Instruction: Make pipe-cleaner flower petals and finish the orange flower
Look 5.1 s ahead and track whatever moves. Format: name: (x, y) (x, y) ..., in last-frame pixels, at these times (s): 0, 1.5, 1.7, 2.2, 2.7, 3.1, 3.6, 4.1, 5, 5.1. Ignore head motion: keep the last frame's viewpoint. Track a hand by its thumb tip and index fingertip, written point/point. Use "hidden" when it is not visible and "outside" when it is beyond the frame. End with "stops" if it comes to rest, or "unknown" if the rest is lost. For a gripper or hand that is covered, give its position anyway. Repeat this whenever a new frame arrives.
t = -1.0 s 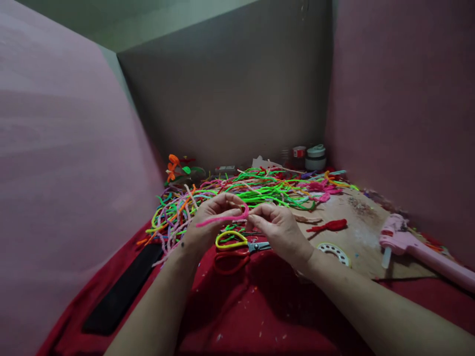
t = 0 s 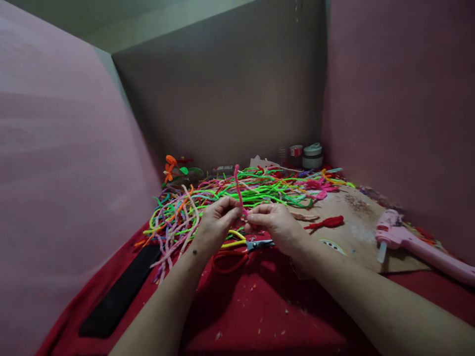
pink pipe cleaner: (242, 203) (247, 217) (246, 221) (246, 219) (249, 226) (247, 225) (249, 221) (247, 213) stops
left hand: (244, 210)/(240, 215) (247, 219)/(246, 221) (244, 225)/(246, 226) (244, 226)/(243, 222) (248, 215)/(244, 220) (249, 217)/(244, 215) (249, 215)/(246, 216) (243, 227)/(242, 223) (247, 217)/(240, 203) (248, 218)/(243, 204)
right hand: (246, 216)/(248, 221) (247, 222)/(250, 232) (251, 222)/(252, 234) (251, 221)/(251, 232) (247, 224)/(246, 229) (246, 227)/(249, 233) (249, 223)/(252, 228) (255, 213)/(257, 221) (256, 218)/(255, 225) (256, 219)/(255, 225)

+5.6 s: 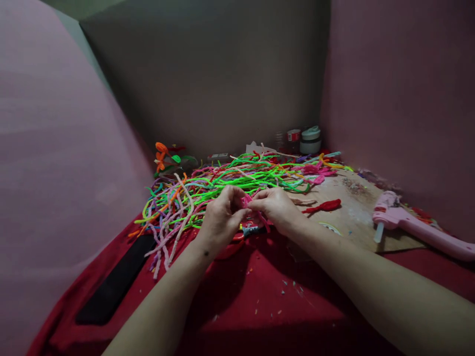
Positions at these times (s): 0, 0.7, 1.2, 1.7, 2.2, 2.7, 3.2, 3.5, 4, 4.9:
pink pipe cleaner: (247, 203) (249, 199) (246, 196) (250, 203) (252, 206) (251, 203) (243, 192) (240, 190) (245, 192) (245, 189)
left hand: (250, 211)/(246, 200) (248, 204)/(241, 187) (256, 210)/(251, 193) (245, 221)/(253, 196) (249, 213)/(249, 209) (255, 215)/(253, 212) (242, 198)/(240, 203) (242, 198)/(236, 203) (249, 201)/(244, 203) (249, 201)/(247, 196)
right hand: (250, 209)/(251, 213) (246, 201)/(250, 207) (248, 197)/(251, 201) (247, 197)/(251, 199) (248, 196)/(253, 199) (248, 196)/(252, 199) (245, 206)/(246, 207) (244, 200)/(248, 203) (249, 195)/(250, 199) (244, 194)/(248, 208)

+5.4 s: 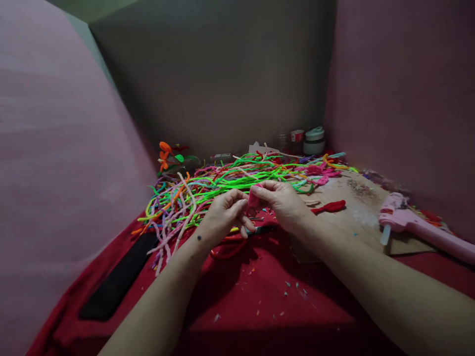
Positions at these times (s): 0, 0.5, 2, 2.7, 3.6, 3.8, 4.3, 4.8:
pink pipe cleaner: (253, 199) (249, 204) (248, 194) (245, 202) stops
left hand: (255, 201)/(251, 205) (251, 202)/(244, 209) (251, 206)/(244, 211) (242, 202)/(245, 205) (242, 203)/(242, 208) (243, 201)/(241, 207) (244, 198)/(240, 202) (246, 202)/(243, 207)
right hand: (252, 187)/(255, 199) (249, 192)/(251, 204) (245, 200)/(249, 208) (250, 213)/(250, 221) (250, 210)/(250, 217) (251, 209)/(250, 217) (243, 207)/(247, 213) (247, 215)/(247, 216)

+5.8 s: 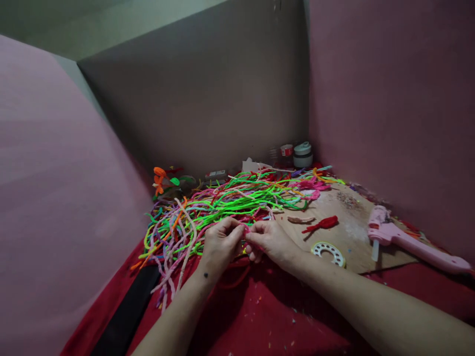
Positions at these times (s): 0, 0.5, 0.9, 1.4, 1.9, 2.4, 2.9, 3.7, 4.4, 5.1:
pink pipe cleaner: (246, 230) (244, 233) (245, 235) (242, 235) (244, 226) (250, 222) (248, 222) (255, 218) (256, 224) (252, 227)
left hand: (245, 226)/(243, 231) (242, 231)/(243, 238) (241, 235)/(246, 241) (239, 228)/(242, 234) (244, 227)/(243, 232) (244, 229)/(243, 232) (246, 230)/(248, 234) (254, 227)/(248, 219) (259, 233)/(258, 239) (255, 234)/(253, 238)
right hand: (243, 235)/(248, 242) (242, 240)/(246, 246) (241, 245)/(245, 248) (239, 241)/(245, 247) (241, 232)/(247, 240) (247, 231)/(249, 227) (249, 230)/(249, 231) (251, 221)/(252, 223) (255, 216)/(257, 224) (252, 221)/(253, 226)

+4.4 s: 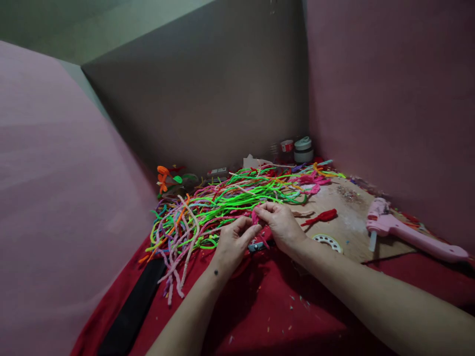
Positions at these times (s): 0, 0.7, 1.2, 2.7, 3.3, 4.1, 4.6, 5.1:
pink pipe cleaner: (255, 218) (251, 221) (249, 221) (246, 220) (250, 221) (244, 221) (246, 223) (253, 214)
left hand: (258, 225)/(257, 232) (254, 227)/(252, 231) (252, 227)/(245, 237) (248, 226)/(246, 231) (251, 226)/(252, 224) (247, 223)/(247, 223) (247, 223)/(248, 226) (248, 223)/(247, 232)
right hand: (254, 209)/(256, 217) (251, 215)/(252, 219) (252, 208)/(253, 221) (249, 228)/(252, 234) (252, 227)/(253, 233) (245, 233)/(249, 239) (246, 236)/(248, 242) (248, 222)/(255, 225)

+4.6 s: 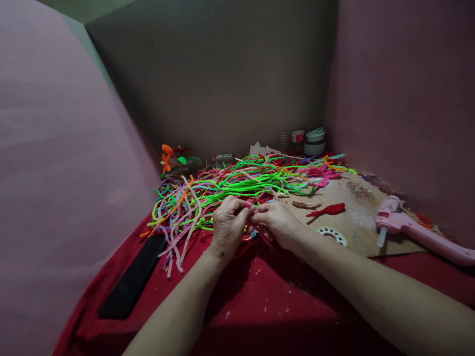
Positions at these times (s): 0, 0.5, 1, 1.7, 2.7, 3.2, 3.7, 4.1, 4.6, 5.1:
pink pipe cleaner: (250, 207) (258, 199) (263, 194) (258, 197) (259, 198) (259, 199) (255, 202) (262, 198) (259, 198) (265, 197)
left hand: (252, 207)/(252, 210) (252, 207)/(250, 216) (249, 201)/(248, 204) (260, 208)/(257, 211) (254, 212)/(257, 210) (257, 216)/(264, 213) (254, 211)/(251, 220) (257, 214)/(258, 214) (256, 216)/(257, 223) (256, 216)/(257, 217)
right hand: (249, 219)/(251, 226) (253, 206)/(260, 210) (256, 200)/(263, 200) (256, 206)/(260, 209) (255, 205)/(261, 208) (254, 207)/(264, 210) (252, 205)/(256, 215) (256, 207)/(268, 211) (255, 203)/(261, 209) (253, 203)/(262, 207)

